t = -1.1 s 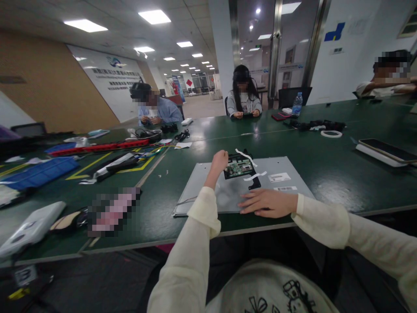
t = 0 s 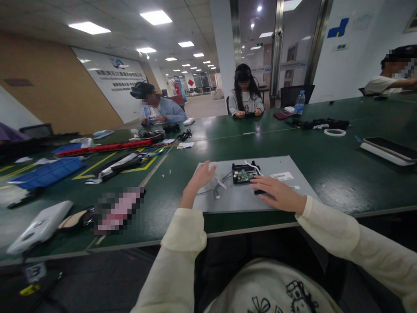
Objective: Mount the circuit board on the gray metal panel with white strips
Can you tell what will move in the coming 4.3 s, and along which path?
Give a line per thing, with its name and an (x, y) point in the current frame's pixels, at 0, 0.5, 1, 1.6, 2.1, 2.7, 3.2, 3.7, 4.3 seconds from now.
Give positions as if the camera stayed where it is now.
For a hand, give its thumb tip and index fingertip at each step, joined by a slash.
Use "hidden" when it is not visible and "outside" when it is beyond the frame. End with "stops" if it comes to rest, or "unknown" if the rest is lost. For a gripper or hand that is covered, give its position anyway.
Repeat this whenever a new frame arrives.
white adhesive strip: (257, 182) (257, 182) (257, 182) (257, 182) (257, 182) (257, 182) (257, 182) (259, 180) (260, 174)
left hand: (215, 166)/(212, 163) (221, 194)/(216, 183) (211, 192)/(213, 187) (211, 190)/(210, 190) (211, 190)/(207, 183) (213, 193)/(205, 182) (245, 180)/(242, 183) (254, 183)/(251, 190) (255, 174)/(253, 180)
right hand: (261, 199)/(249, 188) (260, 199)/(250, 179) (262, 186)/(256, 170) (255, 172)/(251, 158) (252, 177)/(248, 157) (252, 177)/(248, 157) (252, 177)/(248, 157) (253, 177)/(249, 156) (262, 162)/(257, 166)

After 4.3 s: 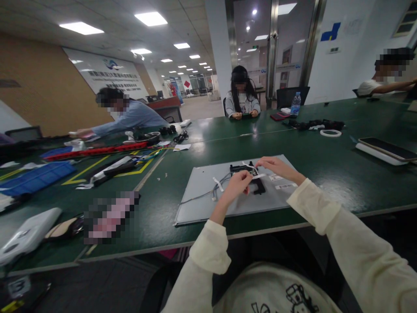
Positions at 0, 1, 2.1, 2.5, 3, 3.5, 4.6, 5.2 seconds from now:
white adhesive strip: (258, 177) (258, 183) (261, 183) (263, 184) (263, 183) stops
left hand: (253, 176)/(251, 182) (251, 184)/(251, 185) (252, 186)/(250, 182) (250, 187)/(248, 183) (250, 186)/(249, 184) (249, 184)/(248, 184) (255, 184)/(249, 186) (241, 164)/(242, 165)
right hand: (260, 164)/(255, 168) (262, 180)/(261, 180) (271, 181)/(269, 178) (275, 175)/(271, 168) (272, 174)/(269, 167) (271, 172)/(267, 167) (264, 180)/(265, 181) (259, 162)/(256, 162)

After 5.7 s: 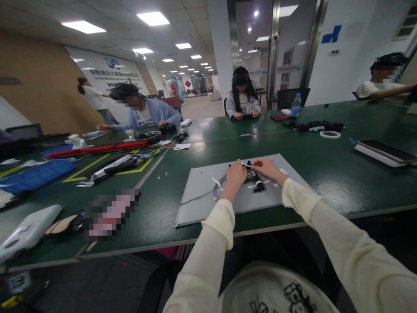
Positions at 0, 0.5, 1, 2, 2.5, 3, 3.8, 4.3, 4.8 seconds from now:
left hand: (243, 167)/(242, 164) (241, 162)/(241, 156) (242, 161)/(243, 160) (240, 155)/(243, 155) (241, 160)/(244, 158) (240, 159)/(246, 158) (239, 163)/(243, 163) (223, 157)/(227, 157) (216, 170)/(214, 174)
right hand: (253, 167)/(254, 167) (252, 168)/(252, 164) (252, 168)/(247, 157) (254, 168)/(246, 160) (253, 168)/(245, 163) (253, 168)/(245, 164) (254, 168)/(246, 162) (254, 168)/(249, 156) (253, 166)/(250, 154)

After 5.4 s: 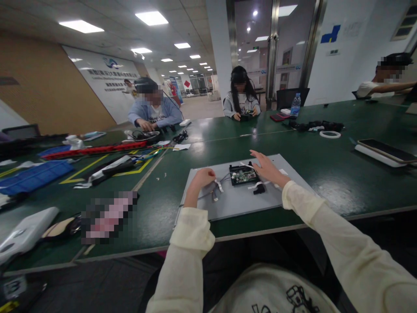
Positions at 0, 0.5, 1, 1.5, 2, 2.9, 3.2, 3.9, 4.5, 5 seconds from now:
left hand: (214, 178)/(216, 179) (217, 180)/(218, 176) (217, 178)/(217, 173) (216, 173)/(217, 167) (217, 169)/(216, 164) (219, 177)/(218, 180) (220, 176)/(219, 180) (220, 191)/(215, 184) (216, 190)/(218, 186) (215, 190)/(216, 188)
right hand: (254, 163)/(249, 150) (229, 184)/(220, 182) (225, 183)/(215, 177) (224, 176)/(215, 174) (217, 179)/(217, 183) (222, 185)/(219, 185) (222, 183)/(219, 181) (225, 179)/(223, 179) (224, 184)/(222, 185) (222, 188)/(220, 189)

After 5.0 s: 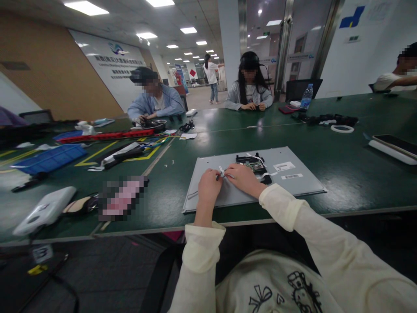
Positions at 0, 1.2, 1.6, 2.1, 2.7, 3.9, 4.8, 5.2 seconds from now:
gray metal panel: (248, 175) (248, 175) (248, 175) (248, 175) (248, 175) (276, 164) (309, 160) (311, 159)
white adhesive strip: (222, 172) (222, 172) (222, 173) (222, 175) (221, 173) (282, 141) stops
left hand: (220, 178)/(221, 176) (219, 179)/(223, 169) (221, 176)/(223, 171) (223, 178)/(223, 170) (225, 180)/(219, 167) (208, 165)/(205, 159) (213, 172)/(211, 164) (217, 174)/(216, 165)
right hand: (227, 176)/(225, 177) (227, 182)/(225, 182) (225, 191)/(224, 187) (224, 200)/(227, 199) (224, 202)/(224, 202) (231, 167)/(229, 162) (261, 152)/(260, 148) (270, 158)/(265, 154)

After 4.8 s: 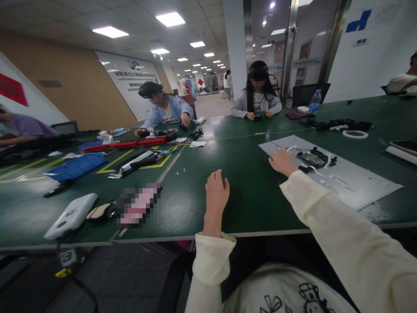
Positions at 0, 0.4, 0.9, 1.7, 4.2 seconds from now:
left hand: (225, 180)/(223, 171) (229, 182)/(228, 172) (230, 181)/(230, 172) (230, 182)/(231, 172) (235, 186)/(236, 176)
right hand: (272, 158)/(270, 155) (281, 165)/(275, 160) (283, 163)/(277, 158) (282, 163)/(277, 158) (306, 166)/(310, 156)

